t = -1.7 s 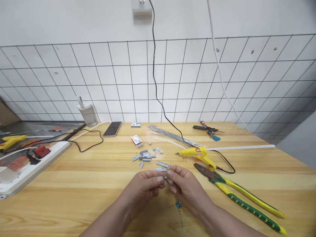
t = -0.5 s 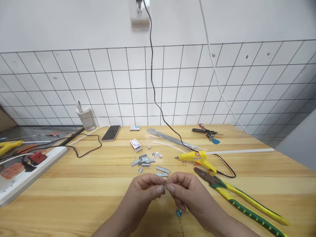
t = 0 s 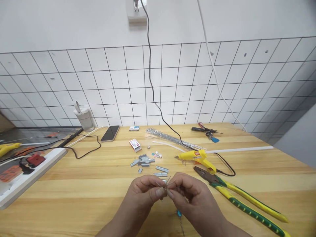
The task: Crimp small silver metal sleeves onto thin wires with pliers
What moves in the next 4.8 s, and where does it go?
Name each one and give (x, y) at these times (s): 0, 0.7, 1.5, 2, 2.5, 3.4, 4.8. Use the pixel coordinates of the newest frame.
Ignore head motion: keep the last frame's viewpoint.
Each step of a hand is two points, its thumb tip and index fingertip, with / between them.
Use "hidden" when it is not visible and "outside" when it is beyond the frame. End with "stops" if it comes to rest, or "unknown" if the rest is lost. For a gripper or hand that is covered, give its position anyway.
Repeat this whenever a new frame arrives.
thin crossed silver wires: (165, 188) (165, 192) (164, 189) (165, 188) (165, 186) (161, 180) (167, 189)
left hand: (165, 191)/(165, 187) (167, 195)/(164, 192) (163, 190)/(162, 194) (168, 191)/(163, 189) (167, 188)/(164, 185) (161, 180)/(163, 182) (170, 193)/(171, 197)
right hand: (167, 191)/(170, 196) (172, 194)/(168, 201) (169, 193)/(167, 196) (168, 192)/(168, 198) (168, 190)/(167, 197) (167, 181)/(166, 177) (170, 187)/(176, 195)

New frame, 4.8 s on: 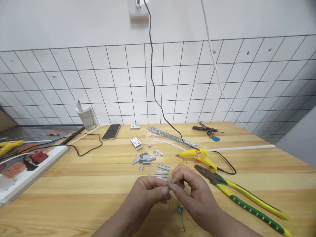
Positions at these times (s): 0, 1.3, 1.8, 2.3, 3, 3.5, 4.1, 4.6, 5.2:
thin crossed silver wires: (168, 186) (165, 185) (167, 188) (167, 189) (167, 187) (165, 184) (169, 198) (169, 195) (164, 185)
left hand: (171, 189)/(172, 193) (165, 180)/(162, 192) (168, 185)/(165, 197) (168, 186)/(164, 200) (170, 188)/(168, 199) (166, 181)/(163, 192) (170, 194)/(165, 206) (170, 192)/(163, 202) (167, 185)/(162, 198)
right hand: (171, 184)/(177, 191) (178, 184)/(179, 187) (177, 191)/(169, 195) (175, 196)/(172, 205) (175, 187)/(173, 194) (176, 173)/(173, 175) (182, 197)/(169, 195) (181, 194)/(171, 198) (168, 185)/(168, 191)

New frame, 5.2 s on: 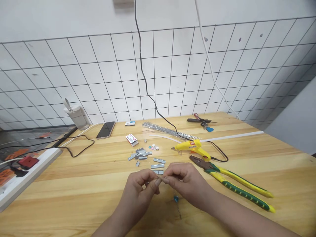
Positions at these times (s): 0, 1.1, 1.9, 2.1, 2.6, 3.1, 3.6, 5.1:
yellow and green pliers: (215, 172) (215, 172) (215, 172) (215, 172) (215, 172) (216, 172) (214, 173) (197, 173)
left hand: (162, 179)/(158, 191) (160, 176)/(160, 184) (157, 170)/(162, 179) (157, 170)/(161, 180) (161, 176)/(159, 184) (160, 174)/(157, 174) (161, 174)/(158, 176) (159, 175)/(156, 180)
right hand: (164, 178)/(164, 184) (162, 173)/(168, 182) (170, 174)/(160, 175) (170, 175)/(160, 175) (170, 175)/(161, 171) (223, 182)/(215, 166) (243, 195)/(222, 173) (213, 188)/(207, 178)

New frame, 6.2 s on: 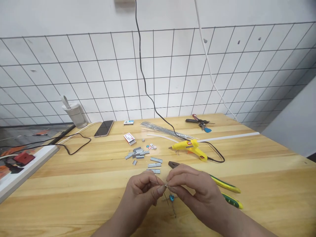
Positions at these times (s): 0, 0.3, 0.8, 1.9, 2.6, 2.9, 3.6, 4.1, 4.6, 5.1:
thin crossed silver wires: (165, 186) (165, 187) (165, 183) (145, 164) (140, 161) (141, 162) (146, 170) (151, 175) (150, 172) (149, 170)
yellow and green pliers: (217, 185) (217, 185) (217, 185) (189, 174) (188, 173) (186, 180) (179, 173) (179, 177) stops
left hand: (168, 186)/(164, 193) (166, 187)/(164, 197) (168, 184)/(167, 187) (144, 164)/(141, 171) (141, 164)/(140, 169) (142, 165)/(140, 170) (145, 168)/(144, 173) (150, 172)/(150, 176) (149, 171)/(147, 175) (150, 168)/(150, 172)
right hand: (174, 186)/(169, 192) (170, 185)/(170, 193) (170, 181)/(173, 189) (204, 185)/(190, 171) (191, 180)/(179, 183) (190, 183)/(173, 180) (190, 179)/(174, 156) (191, 179)/(173, 157) (190, 180)/(174, 161) (185, 182)/(173, 173)

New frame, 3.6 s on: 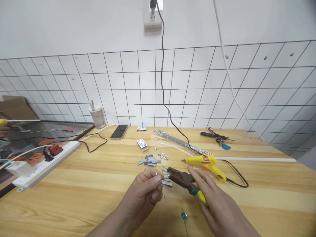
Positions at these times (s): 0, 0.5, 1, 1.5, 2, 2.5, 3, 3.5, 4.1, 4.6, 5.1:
thin crossed silver wires: (161, 178) (166, 184) (165, 181) (164, 179) (163, 177) (162, 174) (163, 179) (157, 171) (166, 192) (167, 195) (167, 192)
yellow and green pliers: (195, 188) (195, 192) (194, 192) (194, 193) (192, 200) (190, 199) (195, 199) (206, 187) (198, 191) (199, 194) (200, 194)
left hand: (161, 176)/(159, 181) (166, 181)/(165, 185) (165, 179)/(162, 183) (165, 177)/(164, 181) (161, 179)/(163, 186) (162, 175)/(163, 182) (165, 178)/(163, 184) (157, 174)/(153, 179) (163, 195)/(159, 197) (165, 198)/(164, 200) (166, 193)/(162, 198)
right hand: (205, 198)/(189, 169) (207, 199)/(188, 170) (206, 199)/(188, 175) (200, 200)/(187, 187) (191, 208)/(189, 208) (189, 210)/(178, 194) (198, 210)/(185, 182) (200, 195)/(190, 173) (215, 201)/(186, 171) (220, 200)/(188, 172) (219, 199)/(190, 176)

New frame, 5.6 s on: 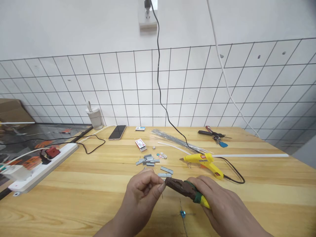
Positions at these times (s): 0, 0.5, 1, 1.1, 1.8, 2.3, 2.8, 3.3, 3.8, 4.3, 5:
thin crossed silver wires: (164, 184) (160, 179) (164, 186) (166, 187) (169, 201) (171, 207) (171, 211) (174, 205) (163, 180) (163, 180) (169, 204)
yellow and green pliers: (197, 196) (193, 188) (196, 188) (196, 188) (200, 190) (202, 194) (200, 195) (202, 193) (191, 189) (194, 183) (195, 190)
left hand: (166, 185)/(163, 195) (162, 177)/(161, 181) (163, 188)/(163, 188) (164, 190)/(164, 190) (168, 204)/(169, 203) (168, 210)/(170, 211) (169, 214)/(173, 215) (174, 205)/(172, 206) (165, 180)/(165, 182) (164, 179)/(162, 181) (166, 208)/(169, 208)
right hand: (212, 202)/(188, 184) (209, 200)/(184, 177) (214, 195)/(187, 171) (215, 196)/(187, 171) (216, 187)/(189, 171) (217, 190)/(189, 174) (214, 193)/(187, 176) (216, 193)/(191, 179) (203, 197)/(183, 179) (211, 191)/(187, 169) (210, 195)/(183, 175)

